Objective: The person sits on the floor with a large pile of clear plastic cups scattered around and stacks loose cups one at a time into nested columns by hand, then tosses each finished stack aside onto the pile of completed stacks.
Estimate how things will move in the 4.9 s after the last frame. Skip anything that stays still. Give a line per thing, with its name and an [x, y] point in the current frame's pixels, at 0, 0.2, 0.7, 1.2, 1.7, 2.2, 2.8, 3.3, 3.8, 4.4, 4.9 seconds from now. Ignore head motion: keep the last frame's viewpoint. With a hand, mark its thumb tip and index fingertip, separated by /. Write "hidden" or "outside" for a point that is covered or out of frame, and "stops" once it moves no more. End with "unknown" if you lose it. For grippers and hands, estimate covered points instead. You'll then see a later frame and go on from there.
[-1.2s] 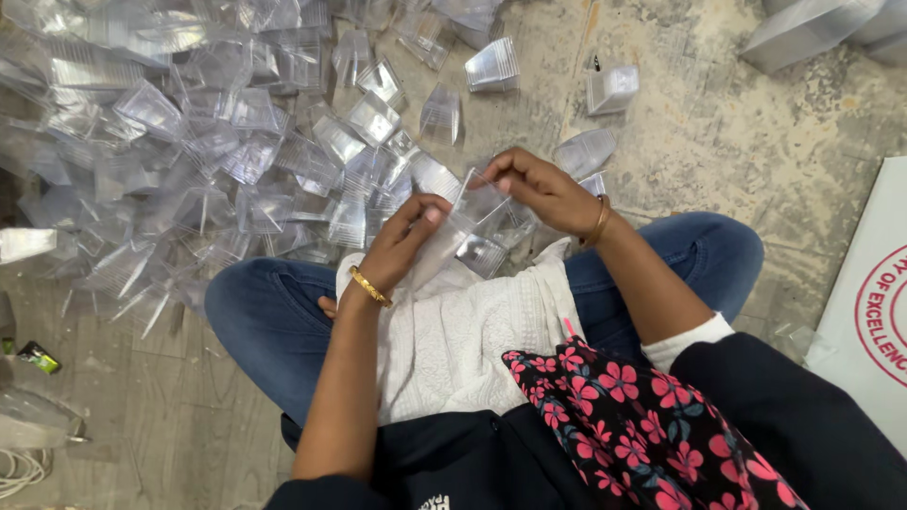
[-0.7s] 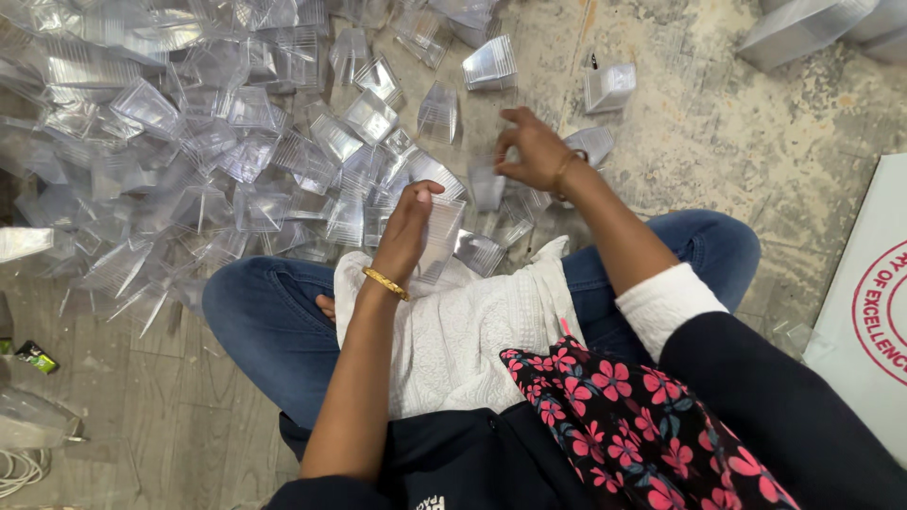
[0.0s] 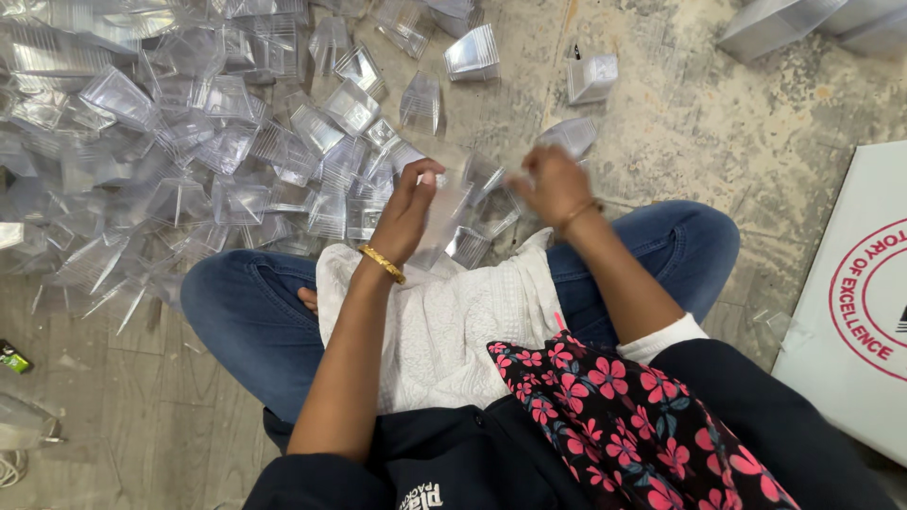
stack of nested clear plastic cups: [441, 220] [435, 232] [455, 228] [439, 226] [415, 219] [415, 225] [439, 229] [438, 253] [461, 237] [773, 46] [780, 46]
clear plastic cup: [496, 213] [520, 177] [485, 180] hidden hidden hidden hidden hidden hidden hidden hidden
clear plastic cup: hidden hidden hidden hidden [475, 197] [493, 164] hidden hidden hidden hidden hidden
clear plastic cup: hidden hidden hidden hidden hidden hidden [535, 161] [476, 195] hidden hidden hidden
clear ribbed plastic cup: [408, 156] [408, 156] [408, 156] [408, 156] [408, 156] [408, 156] [408, 156] [408, 156] [408, 156] [426, 93] [505, 158]
left hand: [434, 177]/[442, 173] [427, 184]/[432, 184] [447, 185]/[463, 179] [442, 183]/[447, 161] [400, 169]/[419, 158] [413, 186]/[424, 174] [414, 174]/[441, 163] [421, 182]/[454, 169] [435, 180]/[465, 175] [454, 105]/[404, 55] [482, 167]/[472, 133]
right hand: [510, 176]/[528, 169] [543, 150]/[550, 147] [513, 201]/[510, 184] [539, 151]/[535, 146] [483, 171]/[480, 162] [523, 156]/[520, 151] [561, 138]/[557, 137] [516, 169]/[505, 163] [481, 270]/[469, 208] [733, 52]/[789, 48] [523, 156]/[519, 127]

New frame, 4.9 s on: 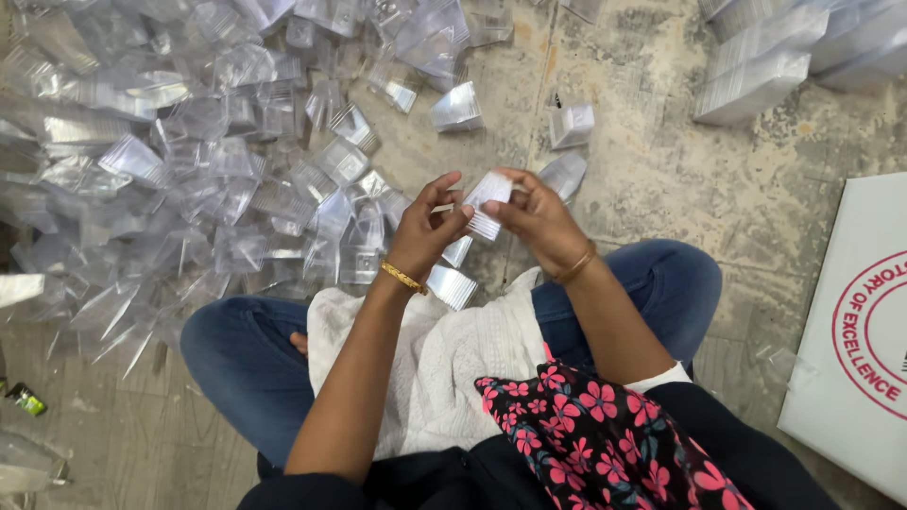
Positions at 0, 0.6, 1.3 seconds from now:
clear ribbed plastic cup: [486, 204] [408, 213] [384, 248]
left hand: [468, 211]/[459, 179] [389, 214]/[393, 191] [378, 233]/[362, 199]
right hand: [507, 201]/[503, 172] [728, 220]/[760, 194] [431, 168]/[433, 144]

